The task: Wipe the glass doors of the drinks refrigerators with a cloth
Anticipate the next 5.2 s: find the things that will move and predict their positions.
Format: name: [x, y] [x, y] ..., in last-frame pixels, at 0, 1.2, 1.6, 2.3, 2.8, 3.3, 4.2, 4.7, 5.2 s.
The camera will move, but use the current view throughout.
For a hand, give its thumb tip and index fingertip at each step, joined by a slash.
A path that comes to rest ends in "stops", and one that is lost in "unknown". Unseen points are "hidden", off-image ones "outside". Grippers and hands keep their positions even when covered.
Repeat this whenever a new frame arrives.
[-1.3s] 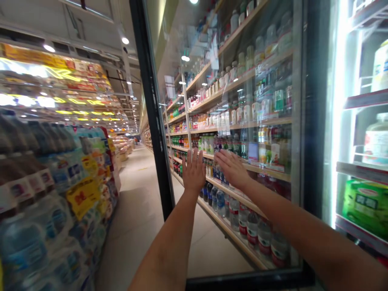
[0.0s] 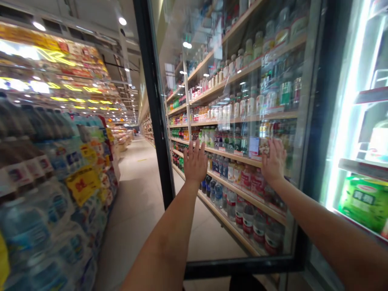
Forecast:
small beige wiping cloth: [267, 147] [225, 152] [219, 166] [202, 142] [205, 155] [214, 156] [218, 157] [212, 155] [205, 147]
left hand: [205, 156]/[204, 143] [224, 157]/[219, 142] [219, 170]/[225, 158] [200, 150]/[211, 139] [206, 161]/[216, 154] [214, 163]/[224, 154] [222, 163]/[225, 151] [217, 163]/[222, 151] [212, 158]/[215, 145]
right hand: [265, 153]/[269, 140] [234, 159]/[241, 144] [239, 159]/[246, 144] [239, 159]/[245, 144] [239, 159]/[245, 145] stops

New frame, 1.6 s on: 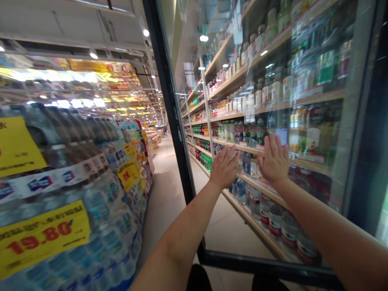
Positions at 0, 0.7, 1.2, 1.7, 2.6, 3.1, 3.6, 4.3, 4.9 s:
small beige wiping cloth: [234, 161] [216, 137] [219, 150] [228, 151] [232, 152] [227, 150] [218, 142] [229, 168] [212, 166]
left hand: [234, 165]/[240, 153] [214, 145]/[225, 133] [220, 156]/[230, 149] [229, 159]/[239, 149] [237, 158]/[240, 145] [232, 158]/[237, 146] [226, 153]/[228, 139] [229, 173]/[236, 162] [213, 173]/[218, 161]

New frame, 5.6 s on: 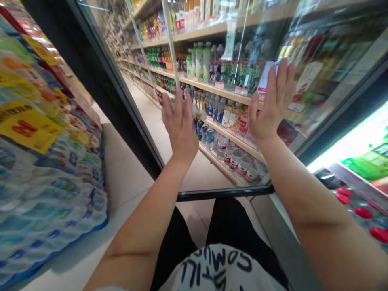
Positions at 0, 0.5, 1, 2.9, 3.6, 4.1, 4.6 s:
small beige wiping cloth: [179, 103] [199, 121] [203, 118] [181, 110] [177, 111] [178, 109] [167, 91]
left hand: [190, 117]/[189, 95] [211, 127]/[216, 109] [212, 126]/[222, 105] [196, 122]/[200, 99] [195, 122]/[197, 100] [194, 122]/[196, 98] [188, 101]/[186, 77]
right hand: [257, 97]/[272, 65] [257, 96]/[266, 67] [258, 98]/[265, 70] unknown

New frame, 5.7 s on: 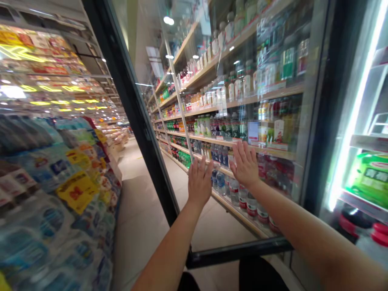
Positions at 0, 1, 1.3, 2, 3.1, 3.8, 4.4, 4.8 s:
small beige wiping cloth: [207, 168] [212, 168] [211, 167] [203, 169] [221, 164] [216, 179] [222, 166] [225, 163]
left hand: [203, 170]/[208, 156] [209, 173]/[217, 158] [207, 171]/[213, 155] [205, 174]/[199, 158] stops

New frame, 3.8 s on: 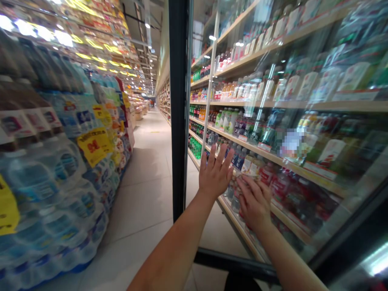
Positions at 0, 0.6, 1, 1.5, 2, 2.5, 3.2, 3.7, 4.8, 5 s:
small beige wiping cloth: [244, 184] [257, 172] [262, 170] [257, 172] [261, 169] [267, 155] [269, 155] [260, 143] [266, 136] [252, 138]
left hand: [232, 168]/[233, 150] [232, 167]/[233, 150] [233, 168]/[232, 150] [238, 171]/[232, 150] [243, 175]/[232, 150] [242, 175]/[232, 150] [241, 174]/[232, 150] [241, 174]/[232, 150] [240, 178]/[238, 156] [238, 177]/[240, 159]
right hand: [248, 187]/[243, 175] [257, 183]/[254, 171] [261, 182]/[257, 169] [258, 183]/[252, 172] [263, 176]/[257, 164] [263, 167]/[257, 154] [264, 167]/[258, 153] [262, 155]/[256, 140] [262, 154]/[256, 139] [252, 152]/[243, 140]

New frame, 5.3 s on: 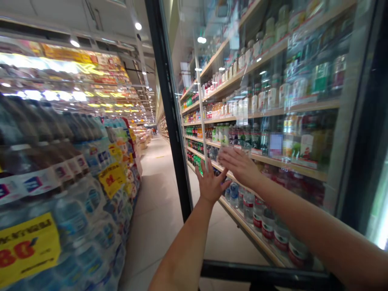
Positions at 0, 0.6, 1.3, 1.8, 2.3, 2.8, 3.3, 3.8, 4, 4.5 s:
small beige wiping cloth: [225, 155] [221, 134] [212, 127] [216, 120] [218, 148] [222, 158] [241, 137] [254, 139] [237, 174] [249, 178]
left hand: [229, 180]/[227, 165] [229, 178]/[227, 168] [229, 179]/[227, 167] [229, 179]/[228, 167] [228, 178]/[227, 168] [228, 178]/[227, 166] [228, 178]/[227, 165] [229, 178]/[220, 162] [230, 180]/[220, 162] [232, 182]/[222, 163]
right hand: [229, 161]/[219, 157] [218, 151]/[210, 144] [210, 142]/[202, 138] [214, 138]/[204, 132] [220, 157]/[212, 152] [227, 165]/[217, 162] [242, 152]/[231, 145] [250, 160]/[240, 150] [246, 179]/[234, 172] [254, 189]/[240, 182]

